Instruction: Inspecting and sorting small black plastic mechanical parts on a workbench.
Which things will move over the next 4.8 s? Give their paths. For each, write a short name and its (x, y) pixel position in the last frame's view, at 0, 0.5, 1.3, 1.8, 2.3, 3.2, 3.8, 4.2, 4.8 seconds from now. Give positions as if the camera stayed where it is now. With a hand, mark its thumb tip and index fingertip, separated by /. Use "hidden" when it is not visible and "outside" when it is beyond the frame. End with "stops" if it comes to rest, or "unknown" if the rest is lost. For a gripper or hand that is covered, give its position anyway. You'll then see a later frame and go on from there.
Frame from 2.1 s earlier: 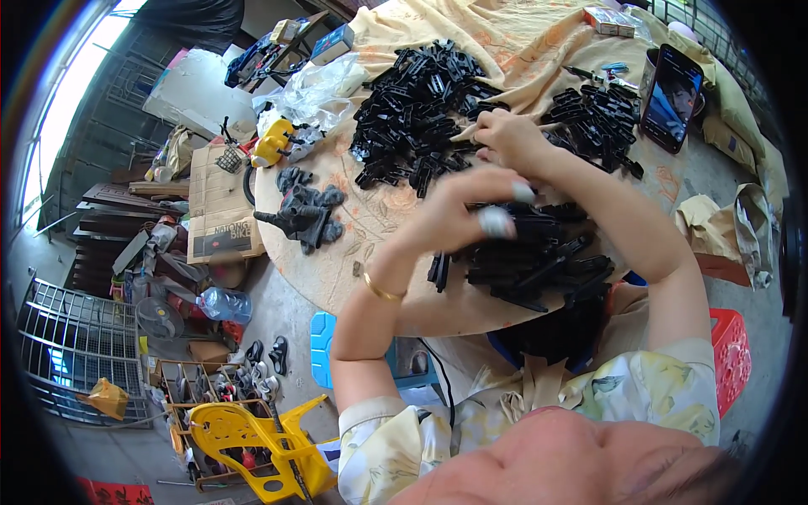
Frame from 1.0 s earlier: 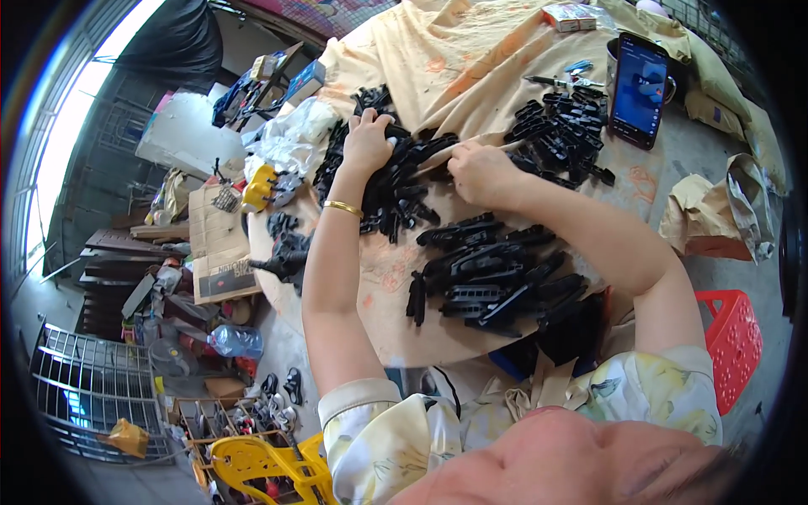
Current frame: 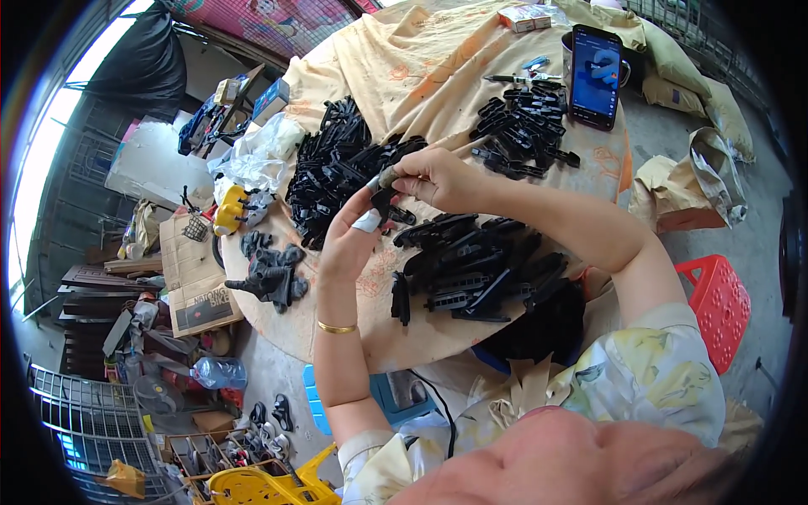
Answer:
black plastic clip part: (381, 199) (372, 196) (387, 198) (386, 198) (420, 243) hidden hidden hidden hidden
left hand: (374, 213)/(378, 180) (389, 202)/(371, 181) (380, 209)/(372, 185) (385, 205)/(375, 188) (430, 246)/(429, 220) (350, 155)/(350, 153) (377, 201)/(378, 176) (395, 203)/(377, 187) (383, 198)/(372, 194)
right hand: (397, 188)/(391, 186) (397, 194)/(395, 189) (405, 217)/(398, 191) (404, 206)/(401, 187) (397, 192)/(389, 186) (431, 206)/(427, 197) (400, 175)/(387, 157) (401, 204)/(392, 187) (400, 204)/(388, 186)

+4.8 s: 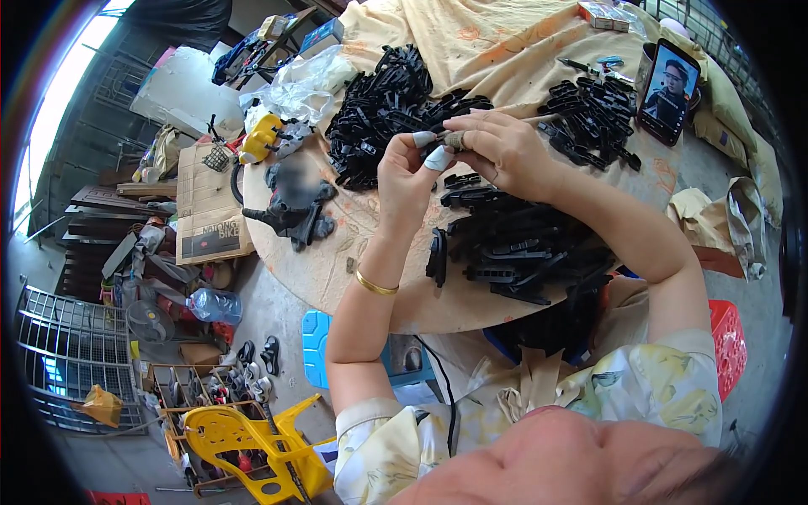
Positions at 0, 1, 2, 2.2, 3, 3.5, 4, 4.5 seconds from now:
black plastic clip part: hidden hidden hidden hidden (431, 140) (442, 141) (448, 149) (455, 155)
left hand: (446, 147)/(433, 141) (451, 156)/(441, 133) (400, 125)/(410, 109) (413, 137)/(415, 121) (408, 144)/(425, 129) (419, 154)/(438, 138) (442, 162)/(442, 143) (447, 173)/(446, 150)
right hand: (462, 158)/(455, 135) (474, 157)/(472, 138) (461, 135)/(457, 133) (467, 133)/(456, 122) (461, 152)/(455, 138) (468, 147)/(464, 133) (464, 152)/(465, 131) (475, 169)/(480, 149)

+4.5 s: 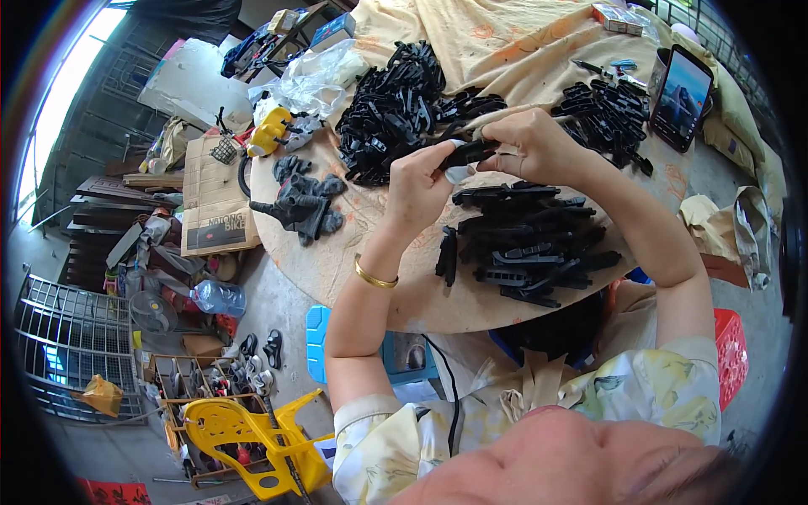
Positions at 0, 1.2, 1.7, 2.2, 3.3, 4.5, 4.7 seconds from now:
black plastic clip part: hidden (439, 123) (452, 135) (460, 148) (468, 142) hidden hidden
black plastic clip part: hidden hidden hidden hidden hidden (408, 128) (442, 134)
left hand: (458, 171)/(457, 147) (438, 137)/(437, 116) (455, 143)/(450, 124) (453, 138)/(459, 124) (462, 155)/(456, 134) (407, 131)/(404, 121) (429, 128)/(431, 114)
right hand: (487, 168)/(492, 147) (492, 133)/(481, 114) (476, 138)/(464, 121) (475, 152)/(463, 133) (484, 154)/(489, 137) (478, 147)/(476, 135) (469, 156)/(465, 135)

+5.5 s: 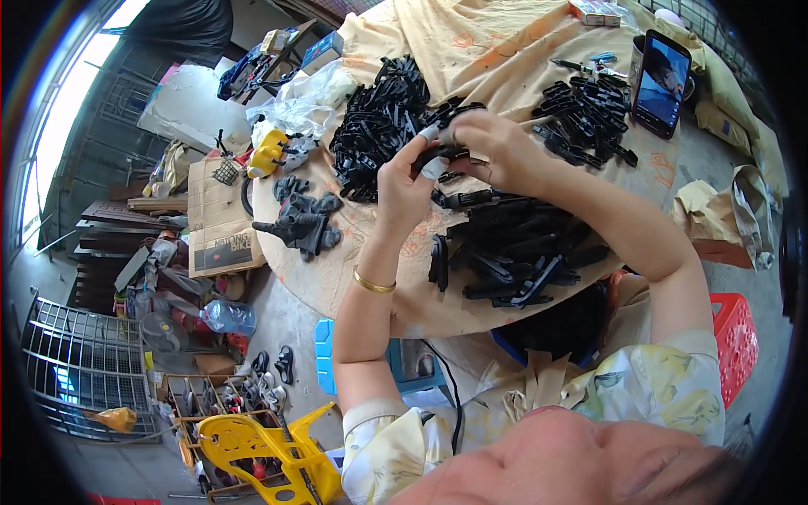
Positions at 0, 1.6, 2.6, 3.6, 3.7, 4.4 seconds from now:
left hand: (441, 158)/(434, 131) (416, 125)/(401, 127) (423, 148)/(438, 140) (444, 165)/(438, 143) (446, 167)/(440, 146) (418, 130)/(404, 126)
right hand: (455, 160)/(453, 133) (464, 177)/(460, 164) (457, 156)/(445, 136) (465, 168)/(467, 144) (465, 169)/(466, 146) (460, 163)/(451, 159)

